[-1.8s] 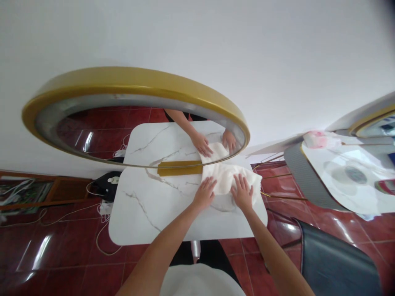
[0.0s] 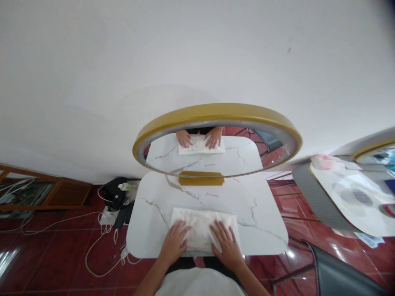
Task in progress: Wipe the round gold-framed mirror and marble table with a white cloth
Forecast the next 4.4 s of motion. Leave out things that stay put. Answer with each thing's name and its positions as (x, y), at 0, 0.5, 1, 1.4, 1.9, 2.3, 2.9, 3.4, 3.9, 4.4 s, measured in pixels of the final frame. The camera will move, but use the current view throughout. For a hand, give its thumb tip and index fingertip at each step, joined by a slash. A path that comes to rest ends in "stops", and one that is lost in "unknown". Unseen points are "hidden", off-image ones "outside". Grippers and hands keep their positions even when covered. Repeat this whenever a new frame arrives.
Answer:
white cloth: (202, 230) (200, 209) (202, 227) (209, 220) (222, 194) (220, 195) (212, 197) (201, 196) (211, 198) (195, 199)
left hand: (184, 240)/(190, 227) (184, 220)/(190, 209) (182, 227)/(185, 211) (194, 222)/(194, 215) (192, 193)/(193, 181) (188, 194)/(193, 181) (187, 194)/(192, 181) (187, 194)/(192, 181) (186, 195)/(193, 181) (187, 198)/(187, 186)
right hand: (215, 243)/(212, 226) (208, 219)/(208, 206) (205, 235)/(210, 218) (210, 218)/(208, 210) (225, 187)/(223, 178) (220, 191)/(217, 181) (212, 193)/(208, 185) (197, 196)/(193, 187) (211, 196)/(208, 186) (194, 199)/(195, 186)

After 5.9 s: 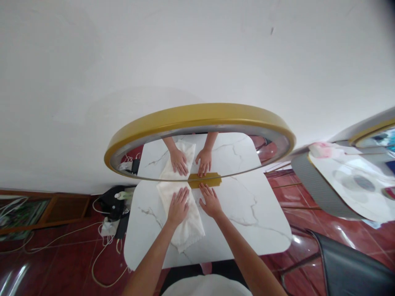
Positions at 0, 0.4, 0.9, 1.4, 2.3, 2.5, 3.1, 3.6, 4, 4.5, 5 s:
white cloth: (183, 214) (184, 211) (192, 222) (207, 228) (269, 216) (290, 160) (266, 144) (271, 139) (252, 146) (200, 167) (209, 165)
left hand: (185, 204)/(190, 190) (187, 197)/(187, 184) (191, 213)/(184, 205) (192, 226)/(193, 222) (167, 153)/(165, 103) (175, 145)/(187, 106) (168, 142)/(178, 107) (160, 140)/(176, 107) (158, 138)/(176, 107) (164, 136)/(178, 105) (167, 138)/(178, 106)
right hand: (202, 199)/(200, 186) (203, 199)/(201, 186) (199, 224)/(196, 212) (197, 241)/(205, 214) (265, 230)/(285, 208) (270, 192)/(320, 159) (232, 176)/(247, 122) (233, 172)/(262, 113) (219, 179)/(230, 141) (191, 190)/(179, 176) (193, 190)/(189, 172)

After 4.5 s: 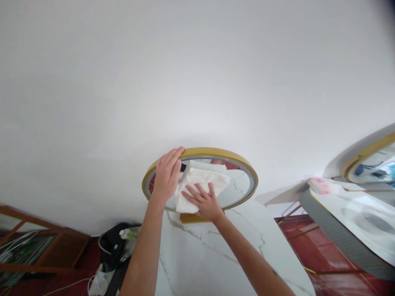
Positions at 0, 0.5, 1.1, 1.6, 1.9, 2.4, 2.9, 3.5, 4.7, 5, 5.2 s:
white cloth: (199, 187) (204, 185) (217, 180) (218, 189) (229, 178) (231, 189) (229, 195) (193, 195) (169, 195) (171, 188) (176, 206)
right hand: (192, 206)/(184, 193) (193, 205)/(190, 188) (204, 196)/(205, 178) (215, 202)/(207, 192) (223, 189)/(220, 177) (227, 199)/(224, 188) (222, 202)/(229, 191) (185, 206)/(175, 199) (162, 206)/(151, 200) (161, 206)/(149, 198) (170, 217)/(160, 211)

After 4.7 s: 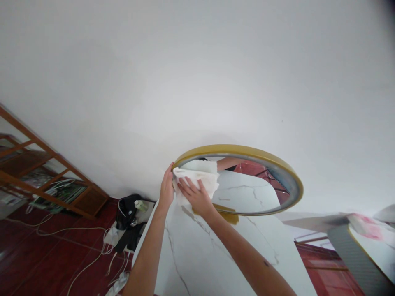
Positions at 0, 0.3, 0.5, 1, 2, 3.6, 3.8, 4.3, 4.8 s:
white cloth: (196, 185) (198, 179) (196, 197) (200, 210) (204, 212) (267, 219) (284, 227) (288, 221) (272, 226)
left hand: (171, 173)/(173, 164) (170, 174)/(172, 165) (170, 174)/(172, 165) (171, 188)/(172, 183) (189, 205)/(189, 198) (298, 223)/(318, 216) (314, 211)/(335, 203) (304, 211)/(313, 202) (305, 212)/(316, 203)
right hand: (187, 194)/(178, 185) (186, 193)/(177, 183) (188, 205)/(180, 197) (192, 222)/(187, 215) (200, 219)/(195, 213) (256, 228)/(268, 218) (277, 228)/(292, 221) (280, 222)/(292, 214) (269, 223)/(276, 214)

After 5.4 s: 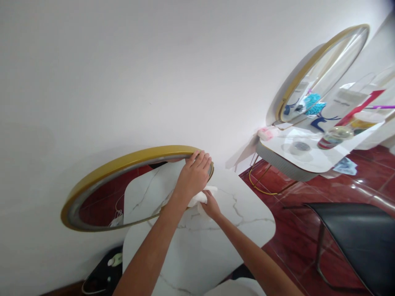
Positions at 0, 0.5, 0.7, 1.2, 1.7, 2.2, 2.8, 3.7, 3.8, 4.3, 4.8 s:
white cloth: (200, 199) (216, 226) (209, 244) (188, 260) (192, 253) (189, 232) (194, 249) (199, 266) (197, 260) (188, 233) (186, 279)
left hand: (209, 170)/(213, 157) (206, 231)/(201, 213) (199, 243)/(202, 237) (164, 283)/(159, 268) (187, 275)/(180, 252) (182, 246)/(178, 229) (184, 268)/(181, 250) (187, 284)/(185, 263) (186, 278)/(184, 257) (179, 249)/(178, 233) outside/(172, 282)
right hand: (204, 202)/(199, 191) (218, 221)/(217, 208) (210, 238)/(211, 223) (203, 258)/(195, 239) (199, 261)/(190, 242) (194, 236)/(187, 222) (205, 254)/(196, 240) (213, 271)/(202, 255) (210, 262)/(199, 248) (195, 239)/(188, 225) (201, 288)/(187, 270)

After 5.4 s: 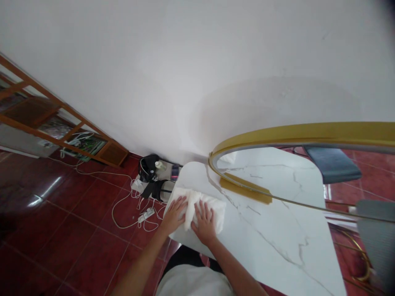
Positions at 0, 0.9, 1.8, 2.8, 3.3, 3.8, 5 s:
white cloth: (194, 212) (189, 226) (199, 193) (273, 266) (308, 251) (313, 217) (313, 216)
left hand: (184, 215)/(189, 203) (174, 228)/(182, 217) (188, 195)/(194, 185) (253, 269)/(263, 253) (292, 253)/(299, 238) (289, 218)/(289, 204) (289, 215)/(292, 203)
right hand: (194, 220)/(196, 204) (195, 240)/(194, 221) (199, 203)/(203, 189) (287, 295)/(284, 271) (315, 266)/(317, 249) (308, 223)/(312, 209) (309, 222)/(312, 208)

